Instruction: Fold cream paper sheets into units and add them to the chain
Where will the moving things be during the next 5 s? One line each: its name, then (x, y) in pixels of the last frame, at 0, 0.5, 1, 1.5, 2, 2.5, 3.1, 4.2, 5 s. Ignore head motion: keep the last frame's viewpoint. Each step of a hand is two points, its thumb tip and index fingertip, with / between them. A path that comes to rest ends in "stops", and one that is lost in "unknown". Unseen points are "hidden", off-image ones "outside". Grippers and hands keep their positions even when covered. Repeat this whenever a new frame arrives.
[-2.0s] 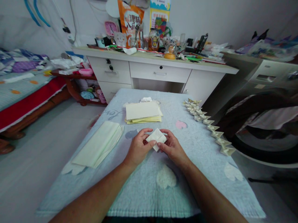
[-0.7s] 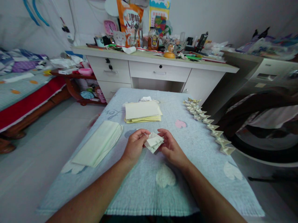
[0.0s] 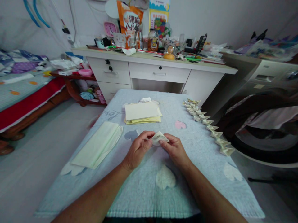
small folded cream paper unit: (159, 138) (155, 144) (154, 147) (152, 147) (151, 148) (151, 148) (151, 149) (155, 150) (155, 151)
left hand: (153, 140)/(157, 136) (154, 142)/(155, 138) (154, 142)/(153, 140) (153, 142)/(154, 140) (153, 142)/(153, 141) (152, 143)/(152, 143) (154, 142)/(153, 142) (156, 142)/(156, 144) (157, 143)/(156, 145)
right hand: (160, 142)/(158, 143) (159, 143)/(160, 136) (155, 147)/(158, 141) (158, 145)/(158, 147) (157, 146)/(157, 147) (156, 147)/(156, 148) (157, 147)/(157, 146) (158, 142)/(159, 146) (160, 142)/(161, 146)

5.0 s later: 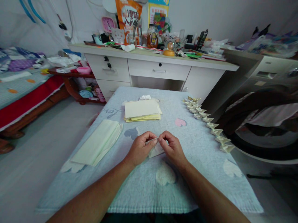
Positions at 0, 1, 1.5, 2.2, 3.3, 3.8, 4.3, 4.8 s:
small folded cream paper unit: (156, 148) (154, 150) (150, 146) (152, 144) (161, 144) (161, 143) (161, 140) (161, 140)
left hand: (157, 140)/(156, 142) (155, 138)/(153, 142) (150, 133)/(148, 137) (149, 132)/(147, 136) (155, 143)/(152, 145) (156, 143)/(154, 146) (156, 140)/(153, 143) (156, 141)/(155, 141)
right hand: (160, 139)/(161, 143) (157, 142)/(158, 145) (157, 142)/(159, 146) (153, 144)/(156, 148) (163, 138)/(165, 138) (164, 136)/(165, 139) (162, 137)/(163, 139) (163, 135)/(164, 139)

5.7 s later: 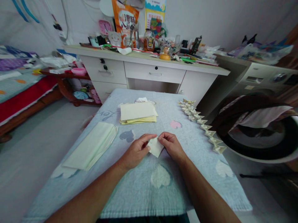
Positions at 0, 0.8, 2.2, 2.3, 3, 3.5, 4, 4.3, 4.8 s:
small folded cream paper unit: (156, 146) (155, 139) (153, 138) (152, 137) (154, 139) (151, 146) (150, 146) (148, 145) (149, 148)
left hand: (151, 148)/(157, 136) (151, 144)/(152, 130) (149, 142)/(151, 135) (148, 141)/(150, 135) (149, 139)/(149, 138) (149, 140)/(148, 139) (150, 138)/(149, 142) (148, 136)/(147, 142) (149, 138)/(147, 145)
right hand: (159, 138)/(160, 143) (156, 141)/(154, 139) (156, 139)/(159, 145) (159, 138)/(158, 139) (154, 140)/(155, 143) (153, 142)/(155, 147) (154, 142)/(155, 149) stops

